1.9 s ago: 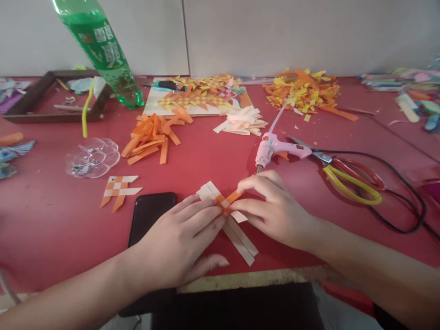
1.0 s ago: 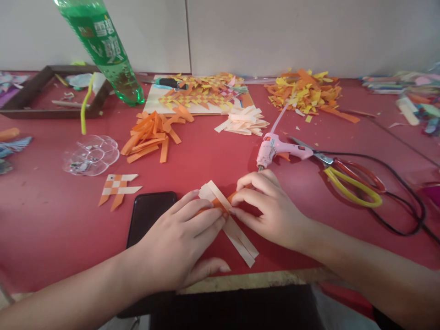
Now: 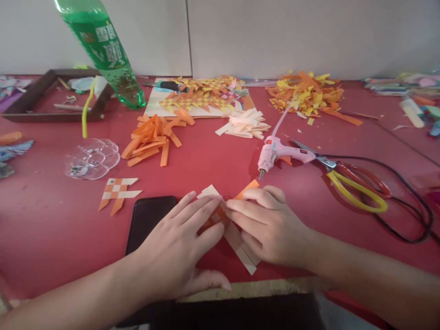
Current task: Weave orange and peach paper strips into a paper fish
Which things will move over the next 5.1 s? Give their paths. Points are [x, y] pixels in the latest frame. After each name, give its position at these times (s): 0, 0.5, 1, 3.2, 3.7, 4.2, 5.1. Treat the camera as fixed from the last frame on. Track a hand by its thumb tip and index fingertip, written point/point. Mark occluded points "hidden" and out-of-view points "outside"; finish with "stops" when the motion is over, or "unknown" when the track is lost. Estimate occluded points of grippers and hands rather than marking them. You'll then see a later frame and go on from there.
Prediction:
orange and peach woven paper strips: [221, 214] [220, 213] [223, 214] [222, 170] [225, 172] [225, 171] [213, 163]
pink hot glue gun: [273, 151] [273, 151] [273, 151] hidden hidden [277, 199] [274, 148]
left hand: [232, 294]/[220, 229] [231, 313]/[222, 223] [231, 311]/[224, 220] [216, 172]/[213, 164] [217, 173]/[215, 168] [216, 173]/[216, 170] [199, 161]/[194, 158]
right hand: [241, 221]/[229, 217] [241, 223]/[226, 215] [237, 215]/[222, 205] unknown

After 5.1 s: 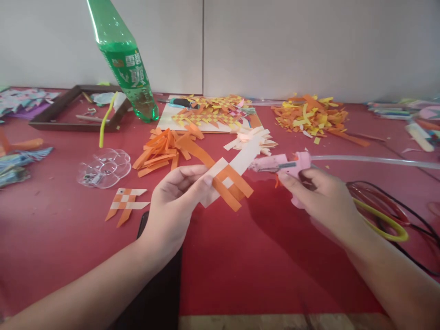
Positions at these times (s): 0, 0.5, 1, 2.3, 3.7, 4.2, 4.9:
orange and peach woven paper strips: [225, 180] [240, 197] [250, 229] [248, 222] [248, 210] [250, 205] [247, 212]
left hand: [212, 177]/[206, 173] [231, 193]/[223, 186] [246, 224]/[244, 211] [249, 210]/[244, 214] [243, 205]/[237, 217] [246, 203]/[240, 209] [238, 201]/[234, 186]
right hand: [278, 174]/[295, 188] [296, 178]/[306, 164] [271, 223]/[257, 229] [274, 225]/[258, 235] [258, 213]/[267, 226] [259, 208]/[263, 219] [255, 220]/[242, 211]

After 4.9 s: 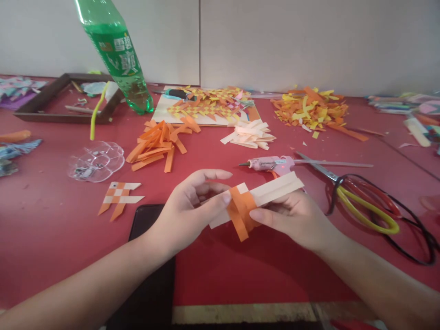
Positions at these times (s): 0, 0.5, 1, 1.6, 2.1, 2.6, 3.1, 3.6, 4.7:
orange and peach woven paper strips: [242, 206] [246, 203] [246, 203] [245, 204] [241, 209] [241, 210] [244, 216] [246, 223] [249, 225]
left hand: [232, 195]/[230, 180] [236, 221]/[244, 185] [249, 224]/[242, 198] [236, 206]/[232, 183] [240, 214]/[235, 194] [238, 203]/[235, 190] [244, 215]/[240, 201] [244, 212]/[244, 208] [244, 211]/[247, 212]
right hand: [250, 214]/[237, 205] [253, 207]/[244, 205] [252, 207]/[241, 203] [254, 209]/[245, 206] [251, 213]/[248, 216] [248, 215]/[237, 208] [248, 217]/[247, 221] [252, 238]/[261, 233] [249, 215]/[252, 224]

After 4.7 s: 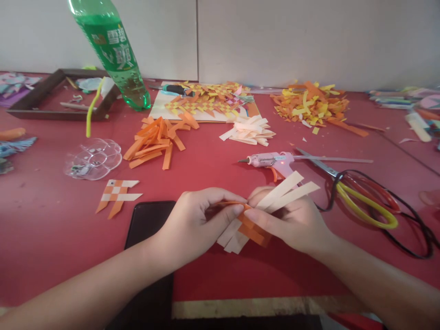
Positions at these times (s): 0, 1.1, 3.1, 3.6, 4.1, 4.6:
orange and peach woven paper strips: [247, 221] [249, 217] [234, 192] [238, 199] [236, 201] [233, 195]
left hand: [242, 208]/[246, 208] [242, 210]/[240, 215] [238, 198]/[235, 205] [247, 208]/[245, 214] [246, 205]/[248, 205] [243, 211]/[242, 212]
right hand: [248, 211]/[250, 220] [247, 212]/[248, 213] [248, 224]/[252, 219] [259, 217]/[253, 221] [259, 238]/[250, 243] [260, 220]/[256, 218]

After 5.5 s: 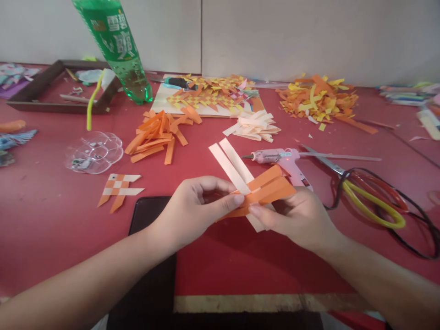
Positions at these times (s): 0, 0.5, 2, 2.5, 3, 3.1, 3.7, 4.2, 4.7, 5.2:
orange and peach woven paper strips: [250, 195] [253, 200] [248, 218] [246, 215] [245, 216] [244, 216] [247, 219] [248, 202] [250, 196] [251, 204]
left hand: [247, 197]/[243, 199] [250, 204]/[248, 205] [242, 201]/[246, 217] [241, 196]/[242, 213] [240, 197]/[241, 209] [241, 192]/[242, 206] [248, 220]/[244, 190] [249, 212]/[234, 168] [243, 196]/[228, 170] [249, 211]/[241, 183]
right hand: [251, 206]/[263, 223] [249, 210]/[249, 215] [262, 206]/[254, 206] [255, 213]/[248, 212] [257, 213]/[247, 214] [263, 215]/[249, 216] [259, 207]/[252, 199] [257, 197]/[259, 203] [262, 197]/[261, 202] [263, 201]/[267, 209]

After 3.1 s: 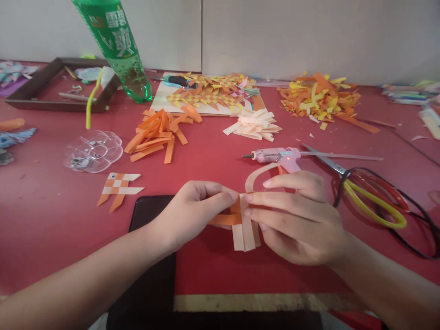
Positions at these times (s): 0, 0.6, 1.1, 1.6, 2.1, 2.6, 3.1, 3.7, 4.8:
orange and peach woven paper strips: [244, 215] [247, 218] [248, 202] [250, 195] [251, 204] [248, 212] [242, 206] [242, 212] [233, 175]
left hand: [242, 192]/[243, 206] [249, 219]/[244, 189] [250, 212]/[234, 167] [243, 195]/[228, 169] [250, 210]/[241, 182] [244, 202]/[235, 197] [240, 199]/[237, 192] [238, 206]/[239, 199] [224, 178]/[213, 170]
right hand: [263, 215]/[249, 216] [259, 207]/[252, 198] [258, 196]/[260, 202] [263, 196]/[261, 202] [264, 200]/[268, 209] [250, 217]/[256, 196] [243, 216]/[247, 197] [255, 204]/[255, 189] [282, 165]/[297, 180]

